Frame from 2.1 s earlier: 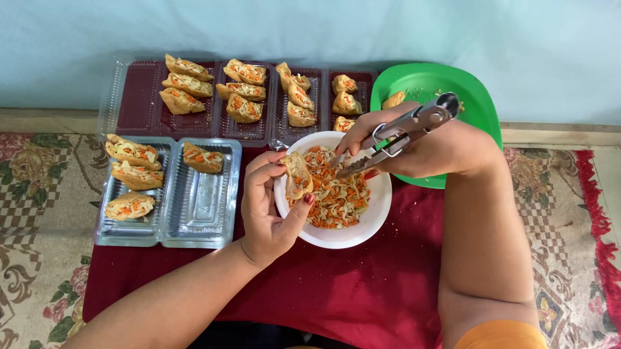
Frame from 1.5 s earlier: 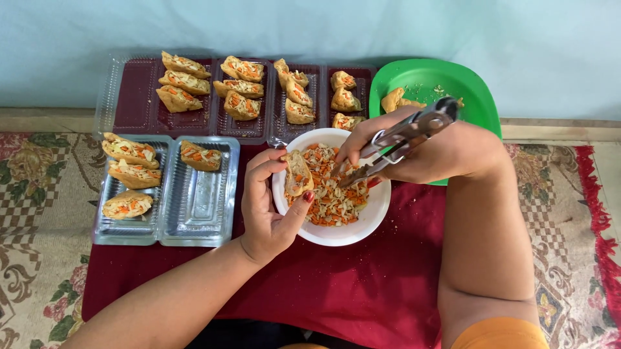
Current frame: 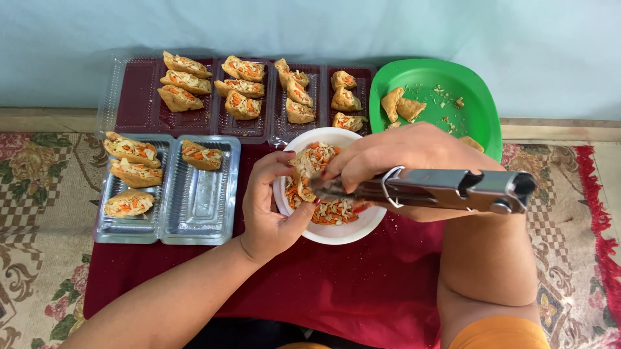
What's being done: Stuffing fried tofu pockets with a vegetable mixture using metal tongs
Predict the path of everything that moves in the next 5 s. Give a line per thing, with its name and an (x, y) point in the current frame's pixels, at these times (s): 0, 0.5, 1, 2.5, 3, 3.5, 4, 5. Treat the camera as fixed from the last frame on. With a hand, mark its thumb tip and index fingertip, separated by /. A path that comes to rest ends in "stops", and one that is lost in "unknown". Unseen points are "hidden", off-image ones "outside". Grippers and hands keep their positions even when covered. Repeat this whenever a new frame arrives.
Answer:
metal tongs: (422, 189) (390, 183) (412, 174) (429, 165) (433, 157) (376, 164) (412, 151) (438, 179)
left hand: (313, 197)/(289, 171) (311, 198)/(291, 171) (311, 198)/(288, 170) (308, 196)/(286, 169) (310, 197)/(301, 168) (312, 197)/(299, 186) (310, 197)/(302, 187) (312, 197)/(293, 172)
right hand: (386, 190)/(347, 191) (355, 184)/(325, 189) (353, 173)/(336, 167) (359, 173)/(354, 168) (376, 186)/(355, 164) (353, 183)/(336, 179) (368, 174)/(350, 164) (378, 192)/(362, 185)

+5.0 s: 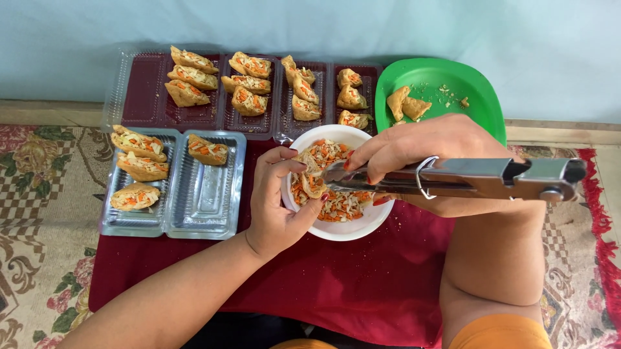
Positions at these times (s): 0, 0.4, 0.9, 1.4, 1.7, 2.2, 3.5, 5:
metal tongs: (448, 177) (430, 183) (473, 180) (415, 116) (438, 143) (435, 149) (438, 156) (438, 160)
right hand: (388, 189)/(371, 182) (401, 196)/(360, 187) (439, 169)/(398, 181) (360, 159)/(360, 109) (394, 170)/(414, 130) (387, 173)/(407, 147) (389, 177)/(414, 149) (387, 178)/(410, 150)

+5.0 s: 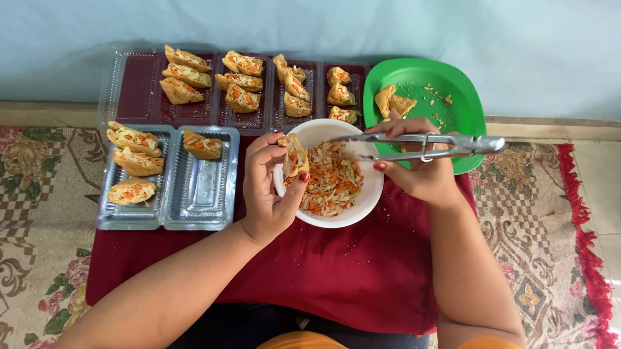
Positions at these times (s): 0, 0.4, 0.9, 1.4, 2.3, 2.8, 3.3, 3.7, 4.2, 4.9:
metal tongs: (417, 147) (404, 156) (391, 180) (379, 193) (423, 163) (405, 187) (429, 163) (429, 163) (433, 166) (433, 159)
fried tofu pocket: (294, 156) (294, 155) (295, 154) (295, 155) (296, 154) (295, 155) (304, 161) stops
left hand: (306, 176)/(284, 154) (307, 174)/(284, 153) (308, 174)/(285, 150) (307, 174)/(283, 151) (307, 173)/(285, 151) (307, 173)/(285, 151) (310, 181)/(293, 157) (311, 186)/(295, 162) (314, 182)/(299, 160) (310, 181)/(304, 171)
right hand: (371, 166)/(391, 139) (366, 183)/(375, 160) (354, 202)/(357, 187) (340, 214)/(344, 195) (382, 174)/(393, 157) (368, 211)/(370, 190) (381, 187)/(389, 169) (383, 177)/(406, 157) (386, 183)/(408, 159) (385, 183)/(402, 156)

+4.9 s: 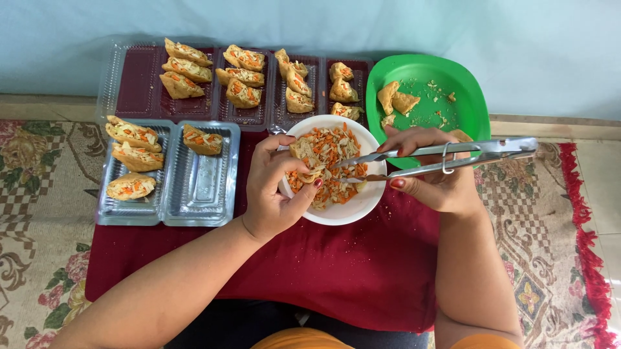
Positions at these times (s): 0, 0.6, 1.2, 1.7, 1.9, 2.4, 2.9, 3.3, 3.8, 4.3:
metal tongs: (437, 159) (420, 170) (416, 168) (429, 175) (430, 174) (437, 172) (428, 171) (426, 175) (408, 172) (434, 179)
left hand: (310, 180)/(304, 170) (307, 177)/(301, 171) (310, 180)/(302, 158) (310, 183)/(301, 156) (312, 183)/(301, 155) (312, 183)/(308, 157) (309, 183)/(304, 172) (308, 179)/(298, 165) (308, 181)/(296, 158) (308, 184)/(297, 158)
right hand: (387, 183)/(405, 155) (373, 186)/(385, 167) (369, 180)/(383, 168) (379, 188)/(404, 168) (379, 188)/(402, 167) (390, 189)/(410, 166) (381, 190)/(394, 166) (381, 197)/(390, 180) (367, 183)/(377, 171) (387, 195)/(410, 171)

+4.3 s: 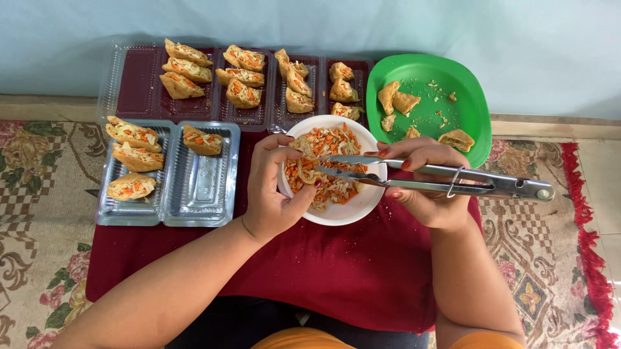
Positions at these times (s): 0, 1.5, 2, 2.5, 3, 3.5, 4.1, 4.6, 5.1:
metal tongs: (435, 177) (414, 188) (403, 194) (404, 192) (396, 192) (396, 154) (430, 134) (421, 156) (415, 156)
fried tofu pocket: (306, 162) (302, 164) (299, 171) (284, 170) (298, 163) (295, 144) (298, 157) stops
left hand: (309, 183)/(299, 157) (304, 180)/(306, 165) (299, 193)/(298, 160) (298, 191)/(296, 154) (304, 179)/(297, 140) (295, 156)/(296, 124) (295, 172)/(292, 142) stops
right hand: (388, 194)/(411, 170) (373, 198)/(400, 168) (367, 200)/(392, 183) (368, 196)/(392, 179) (364, 196)/(386, 179) (357, 180)/(364, 153) (391, 155)/(404, 132) (381, 183)/(391, 152) (376, 183)/(384, 159)

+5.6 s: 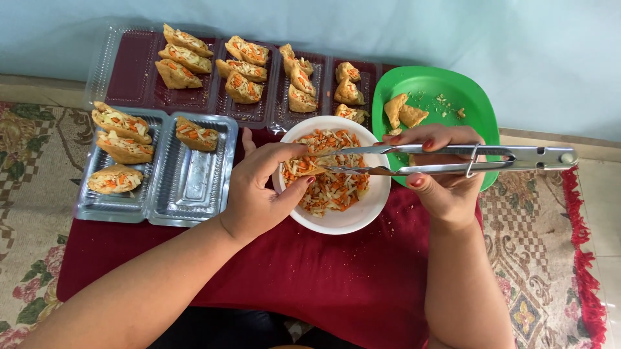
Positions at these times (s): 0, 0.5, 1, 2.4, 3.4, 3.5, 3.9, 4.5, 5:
metal tongs: (448, 159) (457, 158) (459, 153) (467, 159) (452, 155) (448, 156) (466, 151) (446, 146) (436, 147)
left hand: (309, 177)/(307, 150) (310, 174)/(314, 160) (309, 175)/(303, 161) (308, 175)/(297, 151) (309, 175)/(313, 152) (309, 175)/(314, 153) (310, 175)/(312, 161) stops
right hand: (413, 178)/(438, 149) (414, 177)/(445, 147) (428, 173)/(452, 140) (430, 173)/(454, 146) (410, 171)/(439, 143) (405, 173)/(435, 145) (426, 167)/(458, 135) (411, 169)/(430, 137) (402, 170)/(416, 140)

